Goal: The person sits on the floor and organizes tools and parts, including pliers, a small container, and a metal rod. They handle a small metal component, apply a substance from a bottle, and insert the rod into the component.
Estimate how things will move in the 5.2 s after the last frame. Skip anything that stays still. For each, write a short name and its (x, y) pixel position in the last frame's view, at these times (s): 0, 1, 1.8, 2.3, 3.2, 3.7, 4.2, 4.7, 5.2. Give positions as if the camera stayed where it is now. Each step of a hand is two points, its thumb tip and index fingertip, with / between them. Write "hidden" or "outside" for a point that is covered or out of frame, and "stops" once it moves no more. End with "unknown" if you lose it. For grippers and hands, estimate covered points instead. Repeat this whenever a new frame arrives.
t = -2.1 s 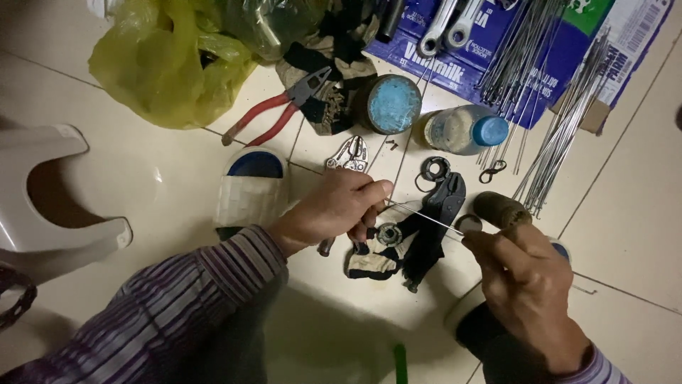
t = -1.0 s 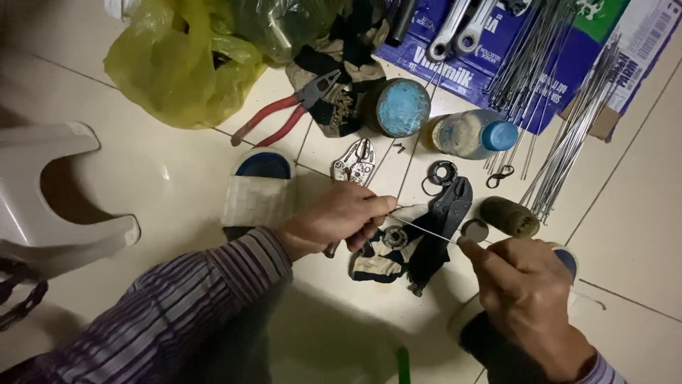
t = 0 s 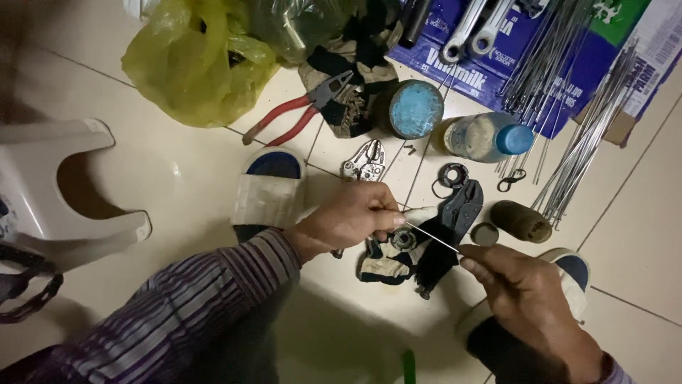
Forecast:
thin metal bicycle spoke: (448, 245) (442, 241) (441, 235) (447, 236) (451, 233) stops
left hand: (398, 221)/(392, 222) (389, 206)/(395, 212) (393, 204)/(381, 220) (400, 202)/(378, 230) (340, 121)/(338, 113) (343, 121)/(340, 109) (379, 182)/(387, 177) (392, 200)/(402, 203) (396, 208)/(400, 214)
right hand: (471, 268)/(460, 254) (461, 266)/(450, 248) (470, 260)/(457, 246) (473, 263)/(464, 249) (467, 259)/(458, 248) (467, 259)/(457, 246) (473, 252)/(466, 233) stops

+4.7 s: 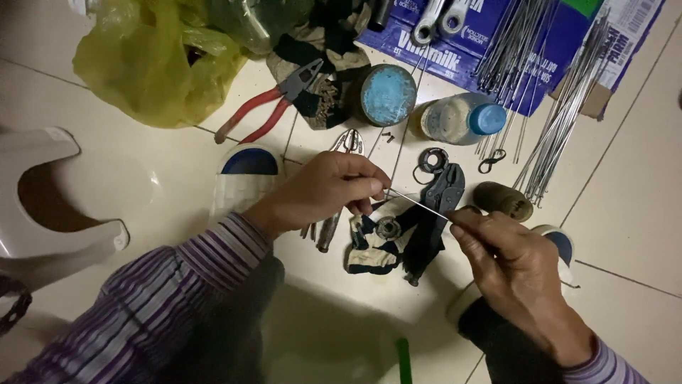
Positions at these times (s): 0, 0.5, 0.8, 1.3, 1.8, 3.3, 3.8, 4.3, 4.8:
thin metal bicycle spoke: (437, 213) (433, 214) (435, 216) (431, 221) (434, 228) (412, 240) (406, 237) (398, 238) (538, 149)
small metal spoke nipple: (386, 189) (387, 196) (388, 195) (389, 194) (392, 196) (398, 178) (401, 183) (411, 184) (392, 145)
left hand: (374, 189)/(385, 191) (378, 196)/(384, 203) (383, 206)/(389, 204) (384, 202)/(391, 192) (386, 203)/(395, 194) (399, 193)/(405, 189) (400, 191)/(412, 193) (412, 203)/(425, 204) (445, 176)/(436, 107)
right hand: (459, 235)/(449, 216) (463, 237)/(450, 216) (466, 234)/(456, 222) (450, 249)/(448, 230) (457, 247)/(441, 230) (419, 249)/(399, 244) (410, 253)/(400, 254) (404, 278)/(395, 265) (494, 170)/(518, 144)

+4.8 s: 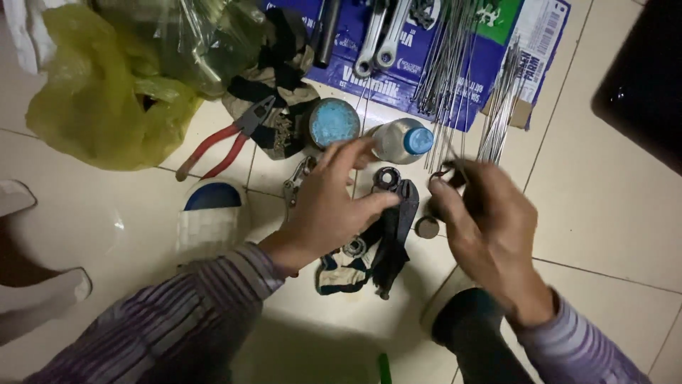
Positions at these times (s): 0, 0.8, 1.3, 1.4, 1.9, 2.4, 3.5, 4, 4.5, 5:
thin metal bicycle spoke: (460, 169) (376, 133) (411, 145) (409, 161) (403, 215) (476, 185) hidden (494, 179) (489, 172) (521, 190)
small metal spoke nipple: (346, 177) (304, 117) hidden hidden hidden hidden hidden hidden hidden hidden
clear plastic bottle of oil: (397, 141) (377, 134) (386, 129) (389, 129) (386, 134) (388, 141) (393, 152) (389, 138) (383, 133) (353, 154)
blue bottle cap: (419, 141) (390, 130) (429, 151) (421, 195) (386, 209) stops
left hand: (393, 199)/(377, 142) (399, 154)/(388, 112) (397, 157)/(384, 105) (402, 157)/(386, 104) (400, 163)/(389, 108) (394, 167)/(391, 115) (397, 177)/(412, 134) (399, 164)/(396, 111) (398, 162)/(395, 106) (331, 162)/(322, 120)
right hand: (430, 190)/(446, 166) (386, 141)/(381, 113) (417, 174)/(429, 141) (405, 212)/(419, 183) (384, 218)/(405, 206) (497, 198)/(500, 195) (413, 179)/(436, 181) (564, 218)/(550, 216) (556, 214)/(551, 214) (558, 247)/(549, 224)

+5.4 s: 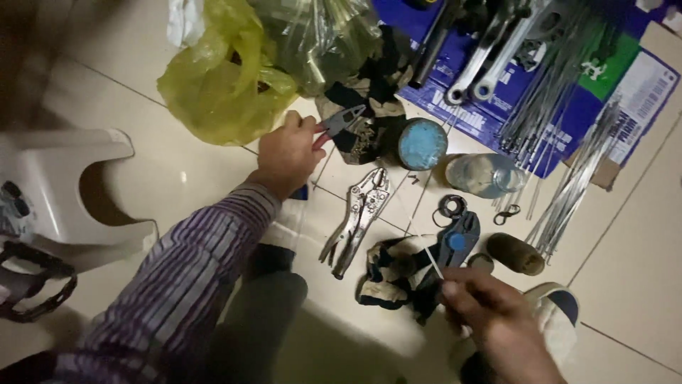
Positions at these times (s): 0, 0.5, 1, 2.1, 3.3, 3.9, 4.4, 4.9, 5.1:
thin metal bicycle spoke: (437, 269) (394, 213) (396, 210) (396, 222) (384, 243) (420, 263) (502, 289) (488, 282) (492, 274)
small metal spoke nipple: hidden hidden hidden (359, 155) (358, 169) (401, 238) (459, 237) (435, 223) (440, 209)
red-handled pliers: (328, 128) (311, 122) (302, 124) stops
round slotted spoke wrench: (406, 259) (406, 259) (406, 259) (406, 259) (406, 259) (406, 259) (406, 259) (406, 241) (416, 213)
left hand: (322, 147)/(311, 127) (309, 143)/(292, 129) (345, 146)/(338, 146) (340, 145)/(339, 140) (349, 168)/(354, 171) (377, 191)/(370, 192) (400, 248)/(401, 236) (405, 256)/(402, 233) (421, 234)/(416, 207)
right hand: (452, 289)/(438, 281) (400, 231)/(395, 229) (403, 224)/(401, 219) (396, 240)/(396, 240) (393, 263)/(384, 261) (432, 281)/(422, 275) (522, 322)/(512, 316) (512, 316)/(503, 310) (519, 314)/(507, 303)

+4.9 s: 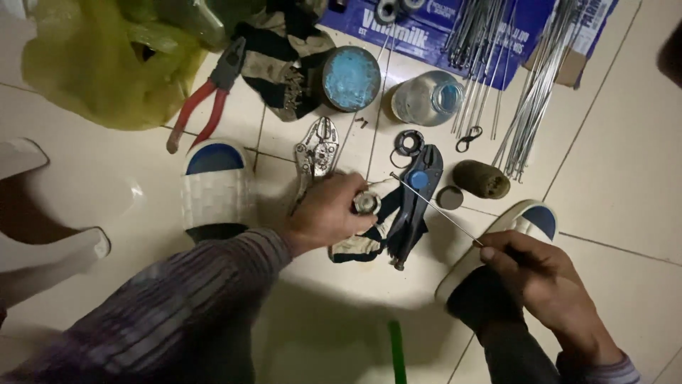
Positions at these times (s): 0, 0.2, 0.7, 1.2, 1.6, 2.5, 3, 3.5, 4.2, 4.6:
thin metal bicycle spoke: (458, 226) (460, 218) (449, 215) (444, 217) (448, 216) (453, 210) (446, 218) stops
small metal spoke nipple: (394, 176) (395, 160) (364, 149) (360, 164) (380, 168) (389, 150) (379, 167) (356, 174) stops
round slotted spoke wrench: (365, 203) (360, 174) (358, 161) (360, 163) (359, 162) (357, 160) (354, 162) (357, 170) (360, 175) (363, 177)
left hand: (368, 219)/(361, 194) (369, 197)/(362, 166) (363, 189)/(373, 141) (361, 192)/(375, 143) (360, 190)/(370, 139) (342, 179)/(365, 138) (337, 181)/(361, 142) (343, 190)/(367, 147) (345, 194)/(363, 158) (345, 190)/(360, 165)
right hand: (487, 257)/(477, 252) (491, 255)/(479, 246) (482, 253)/(471, 245) (475, 254)/(465, 243) (479, 251)/(468, 243) (486, 246)/(470, 240) (478, 251)/(463, 244) (474, 252)/(459, 245) (480, 246)/(469, 239) (477, 248)/(465, 242)

